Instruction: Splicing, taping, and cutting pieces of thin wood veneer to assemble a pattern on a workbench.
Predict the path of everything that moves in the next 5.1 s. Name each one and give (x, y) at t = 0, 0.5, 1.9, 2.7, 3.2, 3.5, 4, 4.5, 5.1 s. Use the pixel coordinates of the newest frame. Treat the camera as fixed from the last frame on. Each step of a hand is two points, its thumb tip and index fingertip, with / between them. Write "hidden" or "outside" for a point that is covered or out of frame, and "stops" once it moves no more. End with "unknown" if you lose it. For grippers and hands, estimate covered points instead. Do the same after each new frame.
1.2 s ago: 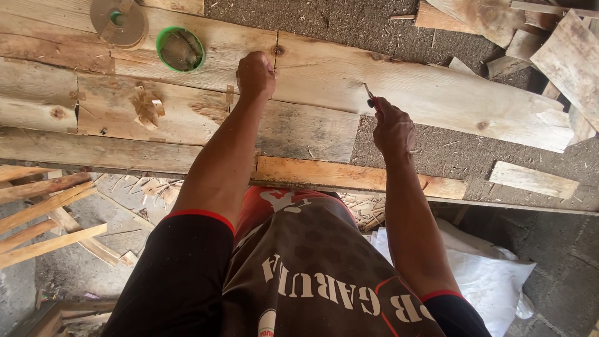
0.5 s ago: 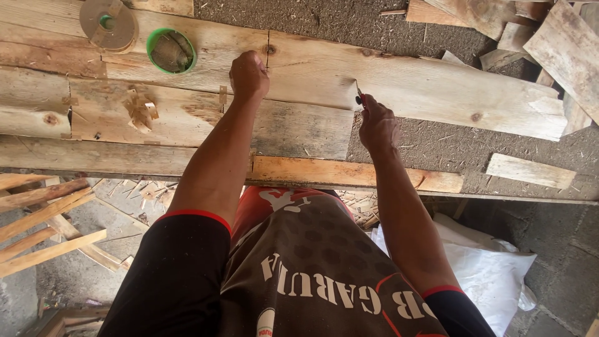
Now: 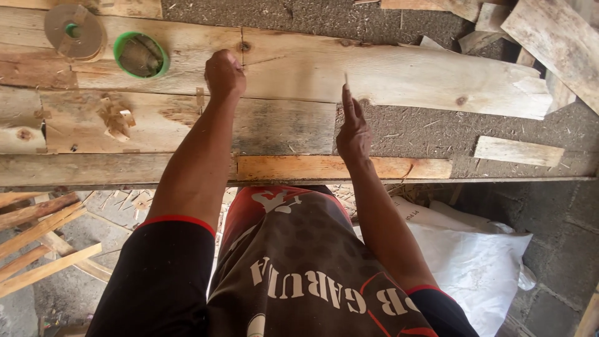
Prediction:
red and black utility knife: (347, 90) (400, 54) (398, 54) (392, 50) (393, 49) (393, 49) (384, 54) (387, 58) (536, 151)
left hand: (239, 68)/(236, 68) (242, 71)/(239, 72) (246, 67)/(240, 66) (255, 71)/(257, 71) (320, 119)/(307, 89) (320, 116)/(308, 90) (345, 93)/(356, 71) (353, 97)/(364, 69) (341, 92)/(363, 65)
right hand: (356, 120)/(349, 89) (381, 81)/(393, 51) (370, 110)/(393, 48) (367, 103)/(388, 44) (369, 100)/(390, 40) (370, 102)/(391, 43) (359, 106)/(380, 49) (361, 104)/(387, 50) (504, 123)/(542, 146)

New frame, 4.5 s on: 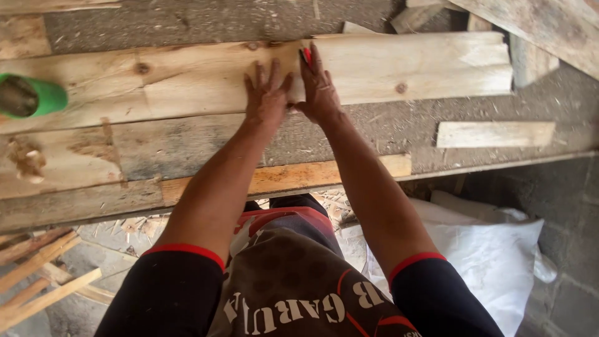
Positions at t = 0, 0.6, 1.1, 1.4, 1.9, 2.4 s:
red and black utility knife: (306, 56) (505, 132) (501, 135) (501, 144) (389, 114) (321, 103)
short pale veneer strip: (495, 134) (495, 134) (512, 110) (523, 110) (365, 74) (287, 69)
left hand: (284, 101)/(291, 70) (269, 98)/(285, 66) (269, 96)/(288, 68) (269, 100)/(285, 68) (275, 103)/(283, 70) (255, 93)/(268, 66)
right hand: (290, 109)/(303, 47) (467, 104)/(513, 125) (467, 114)/(487, 126) (487, 134)/(491, 130) (372, 119)/(374, 112) (306, 117)/(310, 106)

